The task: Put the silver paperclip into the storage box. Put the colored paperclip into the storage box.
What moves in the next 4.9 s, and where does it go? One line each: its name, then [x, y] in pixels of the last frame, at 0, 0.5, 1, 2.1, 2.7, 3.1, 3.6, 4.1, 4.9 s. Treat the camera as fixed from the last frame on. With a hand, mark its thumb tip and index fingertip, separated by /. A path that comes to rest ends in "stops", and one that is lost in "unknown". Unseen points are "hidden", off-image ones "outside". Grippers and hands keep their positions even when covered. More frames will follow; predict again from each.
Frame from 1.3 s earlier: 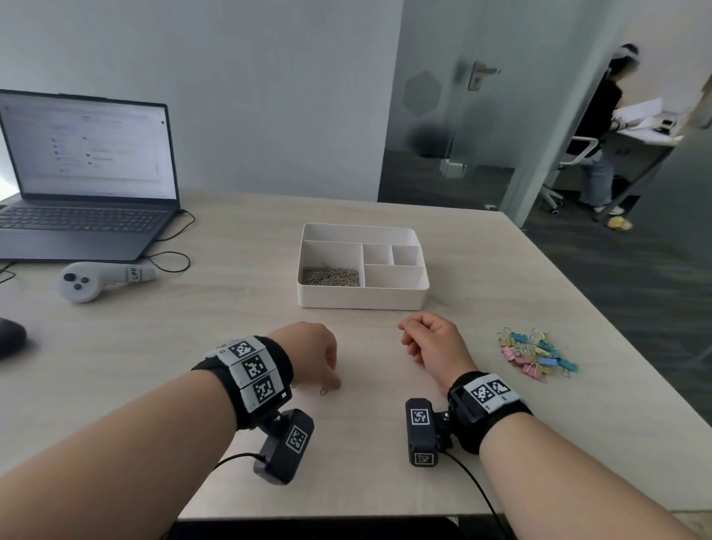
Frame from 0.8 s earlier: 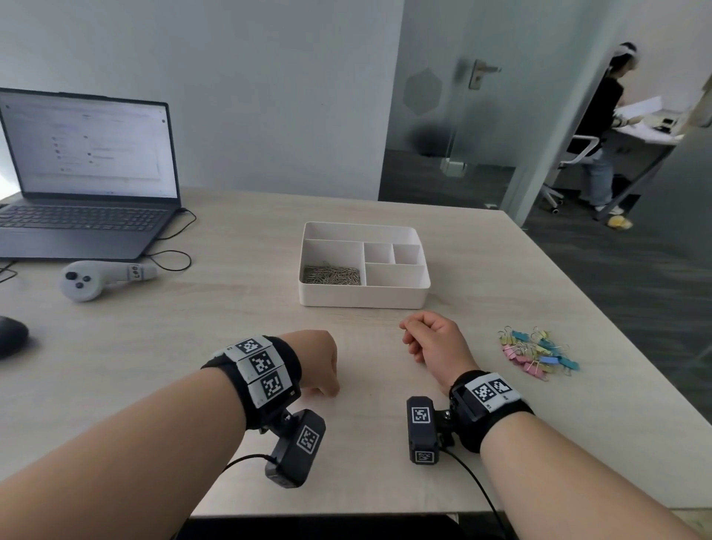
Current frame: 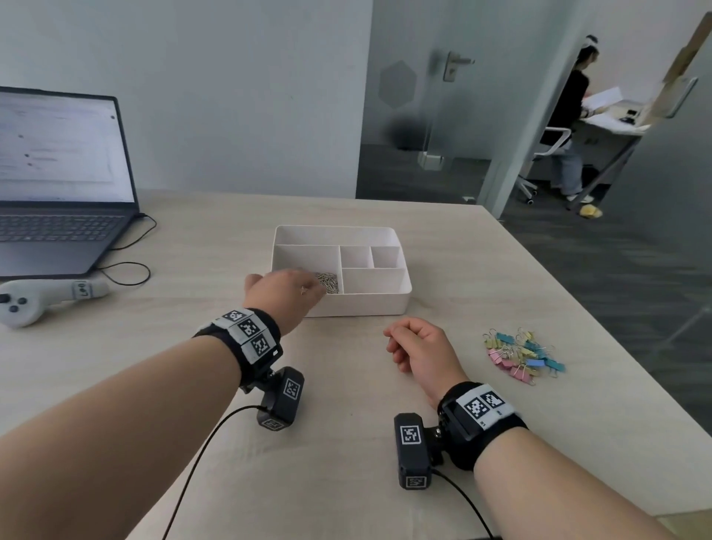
bunch of colored binder clips: [522, 355] [522, 355] [522, 355] [526, 353] [493, 372] [438, 388] [408, 378] [377, 304] [415, 395]
left hand: [321, 282]/[317, 292] [309, 306]/[316, 308] [302, 328]/[312, 324] [521, 387]/[508, 319] [502, 401]/[488, 360] [423, 385]/[425, 379] [381, 370]/[384, 370] [365, 306]/[361, 306] [370, 346]/[373, 344]
right hand: [394, 330]/[386, 337] [399, 324]/[389, 333] [403, 328]/[394, 343] [519, 371]/[527, 328] [497, 394]/[493, 355] [458, 398]/[457, 394] [422, 367]/[430, 369] [384, 299]/[389, 302] [419, 334]/[421, 330]

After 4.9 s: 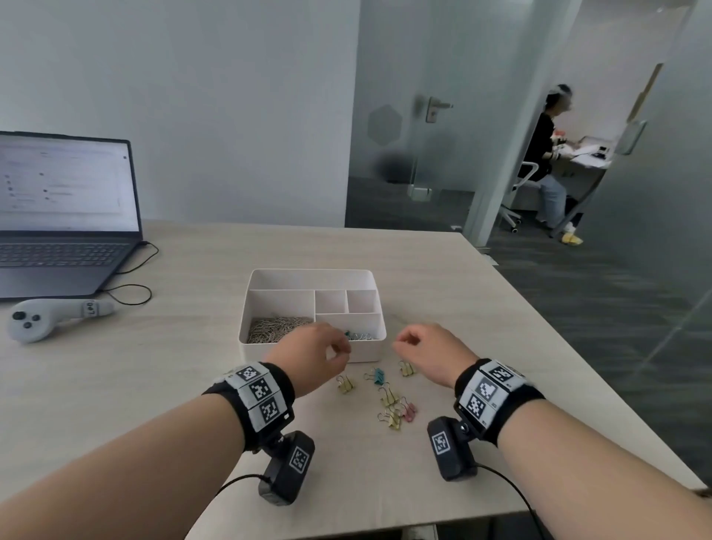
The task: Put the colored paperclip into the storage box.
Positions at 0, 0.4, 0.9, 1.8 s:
bunch of colored binder clips: [388, 399] [391, 395] [390, 389] [356, 327]
left hand: [347, 353]/[350, 352] [391, 416]/[394, 362] [365, 390]/[369, 386] [341, 323]/[343, 322]
right hand: [391, 342]/[394, 340] [388, 438]/[382, 373] [393, 402]/[388, 389] [364, 330]/[363, 318]

